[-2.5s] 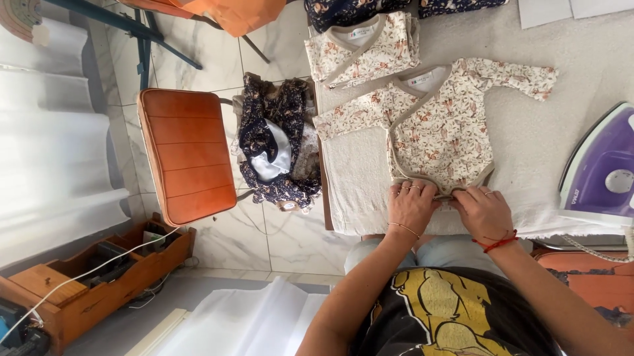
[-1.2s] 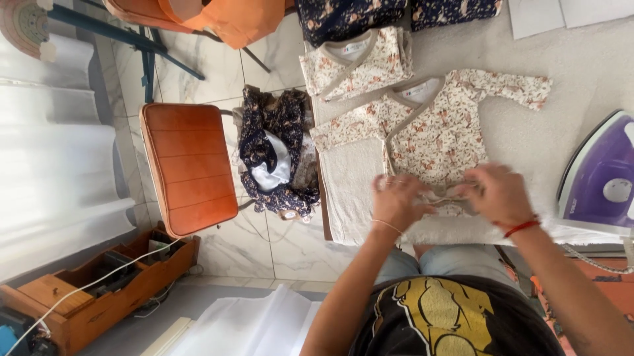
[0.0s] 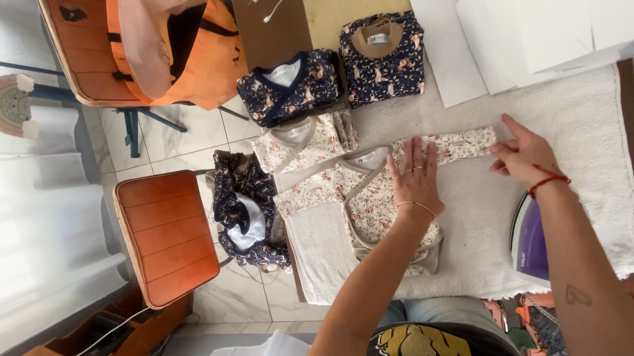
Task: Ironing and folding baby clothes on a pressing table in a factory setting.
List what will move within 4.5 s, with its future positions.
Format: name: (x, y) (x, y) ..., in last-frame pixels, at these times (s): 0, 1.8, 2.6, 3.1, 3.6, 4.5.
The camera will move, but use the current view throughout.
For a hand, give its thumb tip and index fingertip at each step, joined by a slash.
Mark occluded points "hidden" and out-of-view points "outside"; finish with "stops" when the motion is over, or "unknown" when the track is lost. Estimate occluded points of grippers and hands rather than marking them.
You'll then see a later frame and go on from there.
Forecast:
cream floral baby bodysuit: (388, 205) (380, 213) (355, 232) (360, 239) (368, 222) (369, 217)
purple and white iron: (532, 237) (554, 190) (533, 202) stops
left hand: (435, 192)/(432, 143) (301, 200)/(290, 191) (217, 267)/(208, 272) (317, 301)/(319, 311) (411, 266)/(426, 254) (392, 300)/(383, 266)
right hand: (493, 148)/(504, 117) (563, 173)/(570, 154) unknown

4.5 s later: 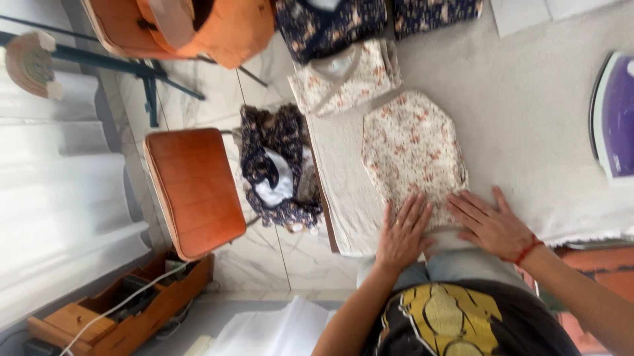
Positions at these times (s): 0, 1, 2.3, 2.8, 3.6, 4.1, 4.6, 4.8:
cream floral baby bodysuit: (415, 156) (422, 167) (415, 167) (415, 166) (357, 79) (340, 82) stops
navy patterned baby bodysuit: (271, 173) (271, 173) (271, 173) (271, 173) (271, 173) (271, 177) (229, 199) (214, 208)
left hand: (437, 241)/(431, 203) (388, 155)/(373, 141) (369, 187)/(369, 198) (366, 177)/(355, 173) (279, 104)/(288, 105) (257, 210)/(243, 187) (213, 223)/(206, 225) (182, 246)/(183, 237)
right hand: (457, 237)/(446, 203) (438, 133)/(442, 116) (456, 160)/(452, 163) (435, 144)/(463, 125) (390, 45)/(409, 45) (321, 208)/(321, 203) (243, 233)/(216, 214) (226, 233)/(203, 223)

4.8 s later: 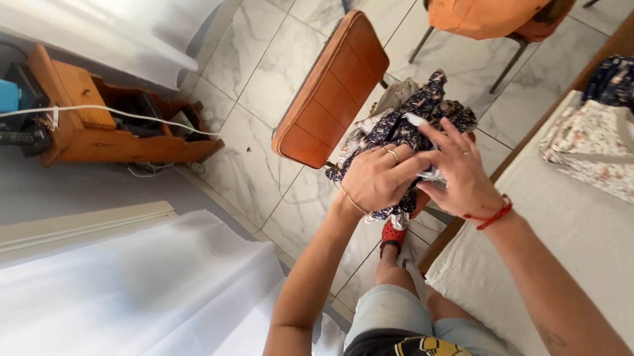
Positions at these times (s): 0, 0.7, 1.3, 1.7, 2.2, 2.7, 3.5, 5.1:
navy patterned baby bodysuit: (414, 148) (600, 325) (576, 295) (572, 293) (573, 294) (588, 300) (579, 298) (603, 296)
left hand: (422, 170)/(425, 161) (614, 267)/(633, 256) outside/(621, 300) (623, 302)/(612, 294) outside/(627, 306) (562, 232)/(556, 229) (592, 232)/(593, 218) (545, 293)/(556, 301)
right hand: (417, 184)/(415, 158) outside outside (633, 302)/(632, 298) (627, 305)/(617, 299) outside outside outside

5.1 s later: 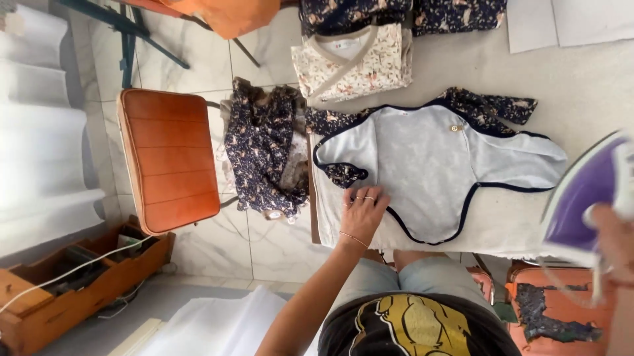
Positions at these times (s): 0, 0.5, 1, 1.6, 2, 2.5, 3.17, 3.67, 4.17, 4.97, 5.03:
navy patterned baby bodysuit: (424, 166) (405, 162) (401, 160) (410, 158) (412, 159) (422, 157) (422, 159) (438, 164) (435, 159) (433, 160) (429, 159)
purple and white iron: (589, 200) (419, 158) (409, 165) (414, 189) (420, 140) (388, 148) (415, 203) (586, 212) (598, 204) (619, 190) (619, 190)
left hand: (374, 200)/(381, 201) (347, 194)/(360, 196) (337, 201)/(347, 205) (343, 201)/(347, 200) (345, 203)/(349, 201) (338, 182)/(310, 169) (335, 184)/(331, 193) (443, 201)/(433, 196) (410, 207)/(412, 200) (397, 139)/(399, 132) (393, 123)/(396, 109)
right hand: (575, 217)/(612, 181) (433, 158)/(449, 125) (421, 165)/(418, 139) (422, 195)/(434, 165) (429, 133)/(449, 110) (378, 149)/(388, 120) (414, 196)/(426, 169) (584, 211)/(611, 190) unknown

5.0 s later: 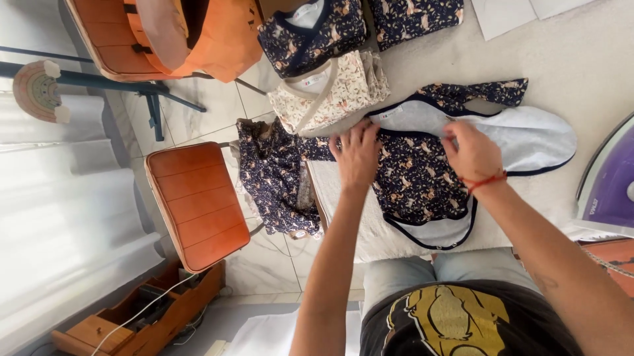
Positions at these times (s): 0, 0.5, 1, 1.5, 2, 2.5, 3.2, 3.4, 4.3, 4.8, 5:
navy patterned baby bodysuit: (421, 168) (420, 170) (417, 167) (426, 172) (421, 175) (412, 173) (403, 172) (408, 171) (410, 174) (411, 175) (421, 180)
purple and white iron: (610, 178) (610, 178) (610, 178) (610, 178) (616, 191) (400, 184) (398, 194) (380, 185) (408, 200) (421, 192) (540, 212)
left hand: (377, 141)/(377, 127) (382, 132)/(375, 122) (458, 179)/(453, 157) (475, 212)/(467, 145) (415, 185)/(419, 160) (341, 136)/(331, 140) (330, 136)/(331, 142) (332, 136)/(332, 143) (331, 138)/(330, 145) (336, 142)/(328, 142) (366, 154)/(371, 149)
right hand: (441, 141)/(444, 131) (454, 202)/(459, 187) (464, 175)/(478, 165) (500, 171)/(505, 165) outside/(630, 226) (409, 182)/(412, 152) (411, 199)/(405, 171) (387, 186)/(392, 157) (412, 212)/(396, 190) (424, 188)/(427, 158) (543, 200)/(552, 176)

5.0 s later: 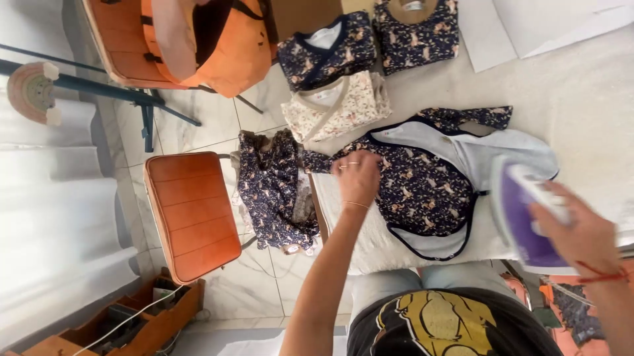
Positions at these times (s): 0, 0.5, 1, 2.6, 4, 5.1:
navy patterned baby bodysuit: (424, 188) (430, 188) (431, 181) (435, 183) (441, 172) (427, 170)
purple and white iron: (533, 216) (608, 188) (620, 184) (620, 184) (600, 195) (473, 225)
left hand: (373, 162)/(378, 158) (438, 147)/(437, 145) (437, 156)/(440, 146) (451, 144)/(445, 125) (383, 220)/(373, 213) (385, 222)/(374, 220)
right hand: (535, 205)/(541, 185) (594, 172)/(610, 163) (451, 145)/(447, 141) (508, 140)/(525, 132) (605, 191)/(610, 189) (478, 238)/(457, 220)

